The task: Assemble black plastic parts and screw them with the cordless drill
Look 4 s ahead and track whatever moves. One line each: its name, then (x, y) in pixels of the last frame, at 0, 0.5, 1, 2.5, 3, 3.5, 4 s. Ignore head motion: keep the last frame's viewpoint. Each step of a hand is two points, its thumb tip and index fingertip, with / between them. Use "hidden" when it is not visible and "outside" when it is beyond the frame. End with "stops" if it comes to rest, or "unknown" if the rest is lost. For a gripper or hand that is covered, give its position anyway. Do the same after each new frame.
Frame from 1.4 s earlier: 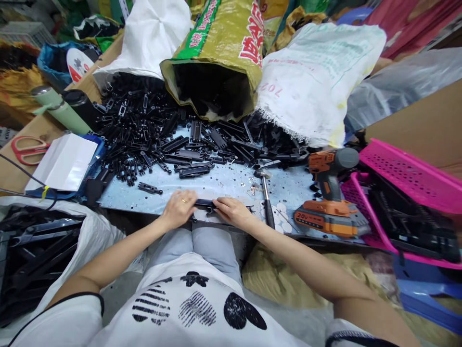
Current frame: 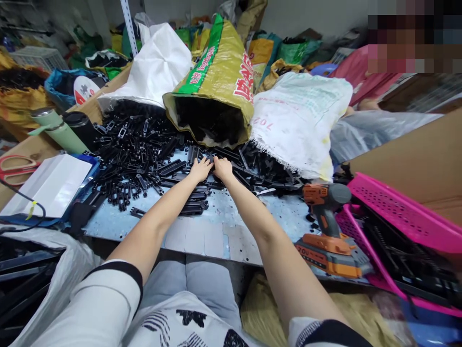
black plastic channel piece: hidden (230, 213) (218, 224) (206, 243) (190, 227) (190, 228) (187, 231)
short black plastic link: hidden (200, 217) (190, 213) hidden hidden hidden hidden
black forked plastic arm: hidden hidden hidden (247, 162) (229, 221) (224, 240) (219, 239)
left hand: (208, 168)/(214, 164) (199, 220)/(200, 218) (192, 217)/(197, 211) (198, 238)/(211, 234) (192, 232)/(195, 222) (198, 231)/(201, 223) (208, 245)/(203, 223)
right hand: (216, 169)/(217, 161) (234, 223)/(232, 207) (213, 226)/(211, 213) (243, 171)/(248, 165) (238, 221)/(225, 212) (220, 242)/(223, 236) (217, 244)/(220, 238)

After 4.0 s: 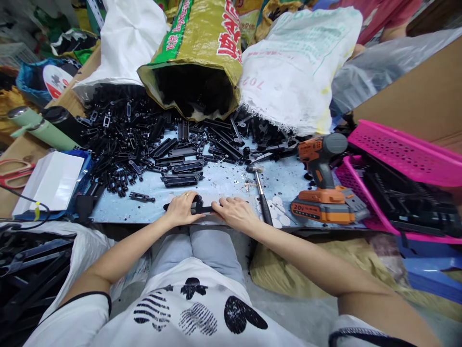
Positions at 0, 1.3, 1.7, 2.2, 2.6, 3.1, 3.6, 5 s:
left hand: (205, 216)/(199, 197) (200, 200)/(203, 199) (198, 223)/(191, 202) (202, 212)/(195, 199) (229, 156)/(232, 157) (165, 193)/(164, 194) (168, 205)/(168, 207) (180, 214)/(179, 218)
right hand: (213, 213)/(217, 208) (205, 202)/(204, 199) (200, 198)/(202, 201) (209, 193)/(217, 185) (242, 167)/(241, 165) (216, 190)/(215, 189) (203, 199)/(202, 202) (172, 207)/(166, 202)

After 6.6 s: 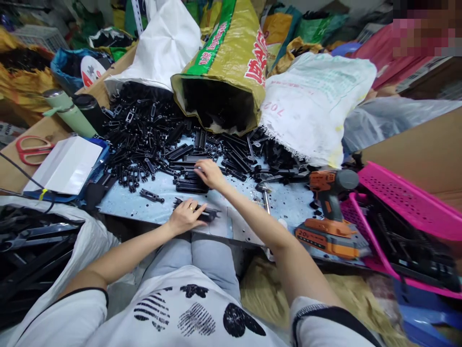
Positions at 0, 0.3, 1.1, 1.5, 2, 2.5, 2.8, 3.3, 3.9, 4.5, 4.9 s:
black plastic channel piece: (196, 210) (194, 199) (192, 191) stops
black plastic channel piece: hidden (202, 141) (215, 209) (211, 213) (212, 211) (210, 225) (212, 221) (219, 221) (215, 216) (211, 212) (208, 214)
short black plastic link: (152, 196) (152, 196) (163, 196) (186, 201) (192, 205) (196, 205) (200, 207) (201, 208) (200, 205) hidden hidden
left hand: (208, 226)/(208, 207) (203, 207)/(205, 194) (171, 197)/(171, 192) (189, 202)/(190, 197) (198, 205)/(199, 199) (201, 206)/(203, 197) (204, 209)/(207, 200) (204, 211)/(208, 205) (204, 206)/(208, 200) (203, 203)/(207, 191) (197, 208)/(196, 194)
right hand: (197, 174)/(194, 170) (201, 160)/(200, 153) (215, 216)/(216, 206) (212, 199)/(225, 186) (211, 207)/(218, 194) (209, 204)/(211, 198) (215, 200)/(208, 193) (212, 206)/(204, 198) (213, 198)/(208, 195) (211, 208)/(210, 191) (212, 192)/(211, 180)

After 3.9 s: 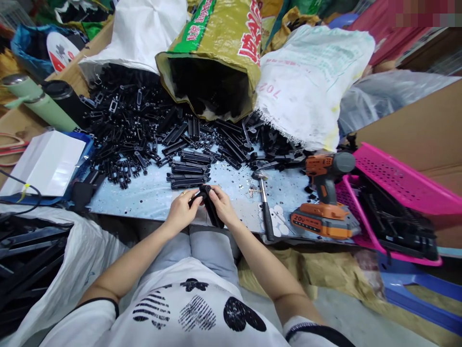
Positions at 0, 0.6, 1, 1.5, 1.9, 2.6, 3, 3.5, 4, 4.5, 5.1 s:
black plastic channel piece: (212, 207) (207, 204) (205, 206) (201, 205) (189, 203) (186, 205) (191, 203) (200, 202) stops
short black plastic link: (196, 198) hidden hidden hidden hidden hidden hidden (191, 209) stops
black forked plastic arm: hidden hidden hidden (248, 130) (229, 198) (220, 213) (223, 208) (230, 212) (230, 212) (230, 212) (226, 211)
left hand: (200, 198)/(203, 192) (199, 196)/(202, 183) (193, 201)/(191, 186) (194, 206)/(207, 200) (202, 209)/(205, 201) (211, 220)/(207, 202) (217, 210)/(214, 192) (221, 137)/(225, 135) (215, 137)/(216, 135) (185, 183)/(185, 181) (186, 199)/(188, 194)
right hand: (209, 190)/(203, 187) (207, 200)/(205, 183) (207, 184)/(206, 171) (248, 133)/(250, 129) (234, 203)/(228, 197) (217, 217)/(219, 211) (220, 213)/(223, 208) (237, 191)/(235, 187) (247, 144)/(249, 144) (220, 199)/(222, 200) (218, 208)/(214, 202)

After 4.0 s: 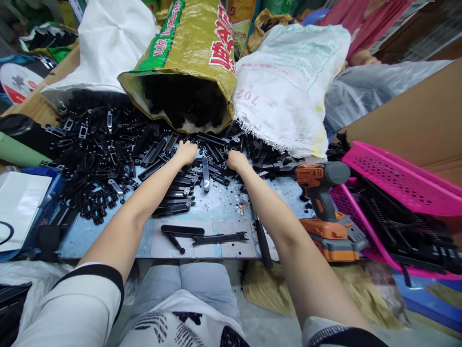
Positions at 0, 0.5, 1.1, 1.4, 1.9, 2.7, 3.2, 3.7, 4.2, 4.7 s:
black plastic channel piece: (183, 230) (183, 230) (182, 230) (186, 232) (180, 234) (186, 302) (168, 213) (167, 216) stops
black forked plastic arm: (220, 238) (220, 238) (211, 238) (216, 236) (209, 236) (207, 303) hidden hidden hidden hidden
black plastic channel piece: hidden hidden hidden hidden hidden hidden hidden (166, 149) (195, 229) (197, 241)
short black plastic link: hidden hidden hidden hidden hidden hidden hidden hidden (156, 225) (174, 236)
left hand: (194, 153)/(195, 151) (159, 216)/(159, 213) (164, 231)/(167, 225) (194, 252)/(193, 229) (188, 238)/(181, 232) (175, 332)/(190, 269) (187, 219)/(184, 198) (124, 183)/(131, 177) (160, 228)/(165, 212) (176, 240)/(180, 223)
right hand: (228, 157)/(231, 157) (200, 229)/(204, 230) (199, 240)/(195, 232) (203, 248)/(197, 231) (202, 249)/(214, 236) (176, 246)/(172, 227) (178, 146)/(176, 141) (160, 151)/(159, 138) (190, 240)/(187, 222) (190, 231)/(186, 213)

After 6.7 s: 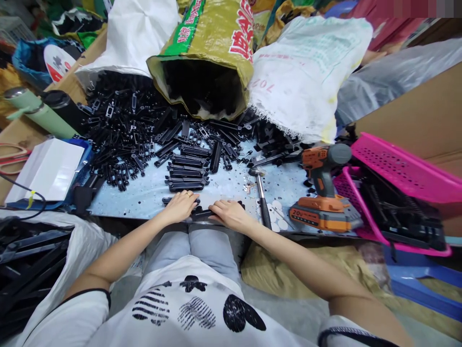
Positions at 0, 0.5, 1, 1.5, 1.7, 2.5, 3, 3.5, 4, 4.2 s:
black plastic channel piece: (181, 201) (180, 203) (178, 203) (198, 203) (206, 203) (203, 200) (202, 203) (204, 204) (201, 207) (208, 257)
black forked plastic arm: (217, 209) (213, 210) (213, 200) (224, 212) (231, 212) (231, 212) (231, 212) (231, 212) (229, 215) (236, 270)
left hand: (196, 204)/(200, 198) (203, 218)/(198, 199) (200, 211)/(197, 198) (247, 160)/(252, 159) (246, 160)/(247, 160) (186, 198)/(188, 191) (185, 202)/(189, 198) (194, 206)/(197, 199) (211, 214)/(202, 208) (200, 239)/(202, 242)
right hand: (210, 217)/(213, 211) (207, 214)/(210, 209) (206, 206)/(208, 201) (228, 213)/(227, 205) (255, 174)/(253, 171) (240, 172)/(236, 171) (223, 191)/(223, 190) (219, 209)/(214, 204) (224, 218)/(234, 214) (248, 250)/(235, 245)

